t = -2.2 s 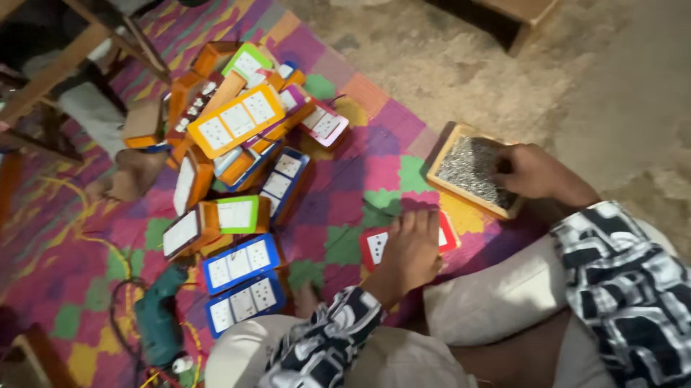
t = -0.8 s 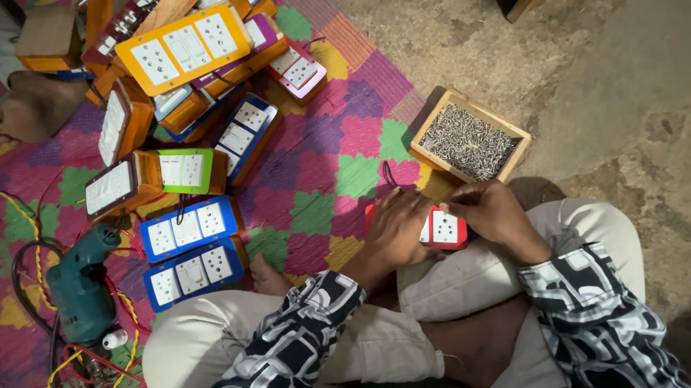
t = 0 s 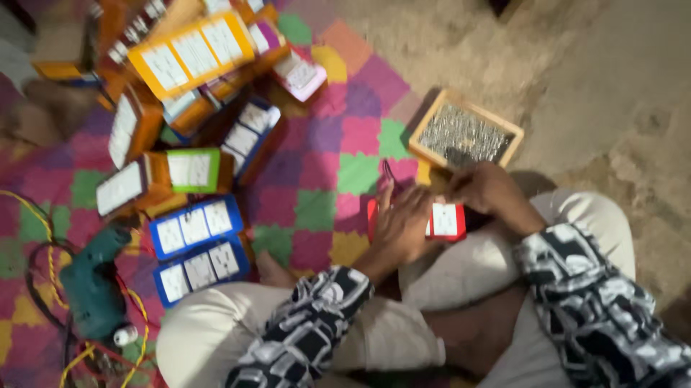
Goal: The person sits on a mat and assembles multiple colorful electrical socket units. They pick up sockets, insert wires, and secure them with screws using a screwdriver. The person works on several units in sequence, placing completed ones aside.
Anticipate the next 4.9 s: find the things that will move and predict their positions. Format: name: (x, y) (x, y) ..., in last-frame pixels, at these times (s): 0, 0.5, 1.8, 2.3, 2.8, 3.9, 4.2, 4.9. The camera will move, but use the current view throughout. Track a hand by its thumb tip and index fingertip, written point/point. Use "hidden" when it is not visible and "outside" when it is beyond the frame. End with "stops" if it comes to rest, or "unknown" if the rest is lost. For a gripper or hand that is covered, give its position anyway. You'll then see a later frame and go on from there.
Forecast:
red socket box: (417, 220) (412, 224) (401, 215) (409, 202) stops
left hand: (453, 240)/(440, 192) (440, 202)/(434, 199) (404, 245)/(391, 195) (396, 242)/(384, 186) (414, 245)/(388, 192) (403, 246)/(387, 187) (407, 248)/(386, 187) (402, 244)/(385, 190)
right hand: (442, 202)/(452, 195) (469, 156)/(473, 165) (471, 170)/(468, 157) (479, 160)/(481, 150) (450, 211)/(445, 207) (442, 211)/(449, 216) (440, 211)/(447, 215) (453, 225)/(452, 216)

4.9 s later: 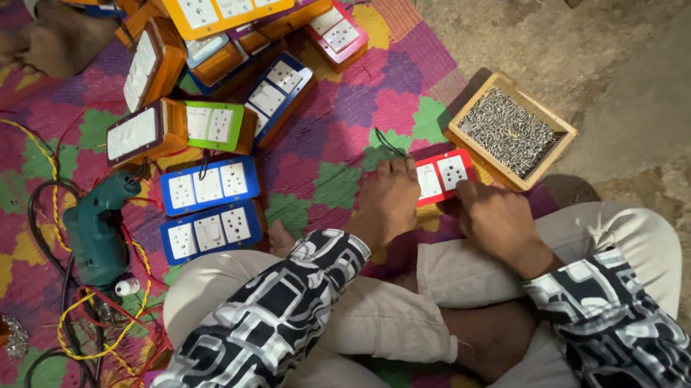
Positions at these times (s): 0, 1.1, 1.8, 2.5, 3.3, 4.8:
red socket box: (428, 180) (426, 203) (405, 178) (412, 194) (412, 197) hidden
left hand: (413, 217)/(404, 161) (411, 172)/(385, 132) (433, 216)/(439, 149) (425, 225)/(423, 171) (422, 218)/(421, 173) unknown
right hand: (468, 205)/(469, 196) (513, 155)/(516, 151) (459, 168)/(457, 167) (443, 178)/(447, 174) (443, 182)/(448, 167) unknown

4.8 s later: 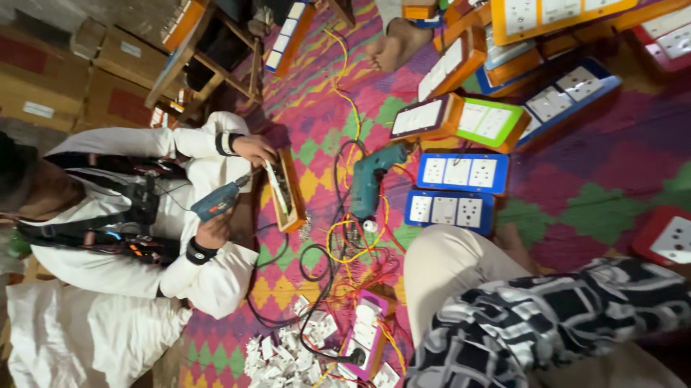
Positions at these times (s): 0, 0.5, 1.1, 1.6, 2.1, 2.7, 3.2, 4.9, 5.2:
red socket box: hidden hidden outside outside outside outside outside (537, 196) (537, 196)
lime green socket box: (483, 122) (483, 122) (483, 122) (483, 122) (483, 122) (483, 122) (483, 122) hidden outside

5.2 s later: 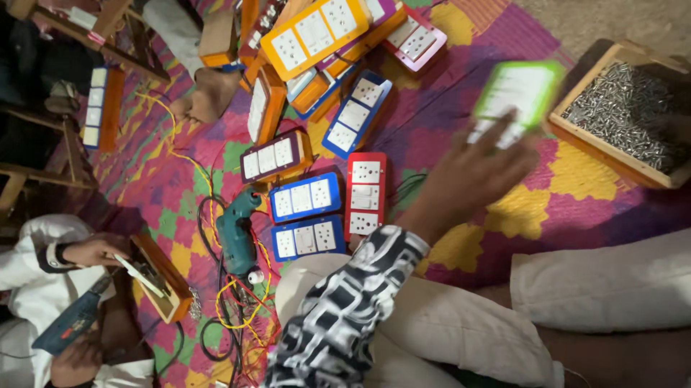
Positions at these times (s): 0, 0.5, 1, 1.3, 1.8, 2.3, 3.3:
lime green socket box: (510, 110) (495, 136) (482, 161) (495, 177) (501, 177) stops
left hand: (509, 170)/(530, 158) (498, 204)/(495, 182) (484, 185)/(482, 127) (501, 195)/(522, 144) (516, 204)/(522, 152) (482, 208)/(445, 152) (533, 213)/(528, 144)
right hand: (623, 129)/(630, 112) (659, 129)/(660, 112) (646, 115)/(652, 115) (597, 161)/(590, 162) (548, 195)/(554, 202) (580, 168)/(589, 175) (584, 161)/(582, 163)

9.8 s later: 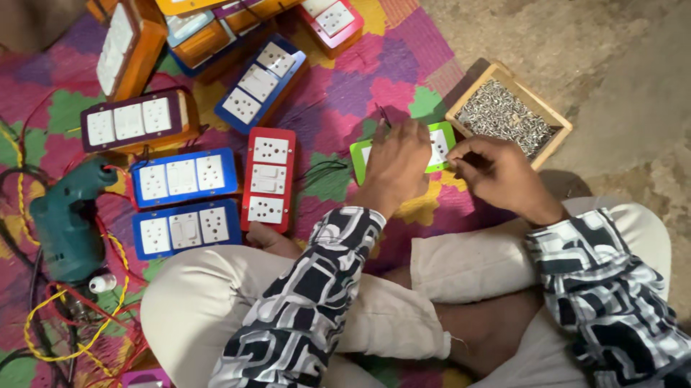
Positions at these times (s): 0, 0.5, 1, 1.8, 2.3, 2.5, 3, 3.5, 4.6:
left hand: (422, 175)/(420, 128) (422, 176)/(419, 133) (420, 168)/(414, 128) (431, 161)/(427, 147) (385, 170)/(375, 129) (385, 165)/(375, 135) (361, 171)/(359, 143) (361, 177)/(360, 147) (383, 181)/(374, 131)
right hand: (455, 164)/(453, 158) (445, 175)/(443, 162) (438, 176)/(436, 170) (498, 130)/(492, 114) (493, 126)/(492, 118) (492, 116)/(495, 106) (449, 132)/(448, 121) (387, 176)/(381, 167) (489, 131)/(483, 114)

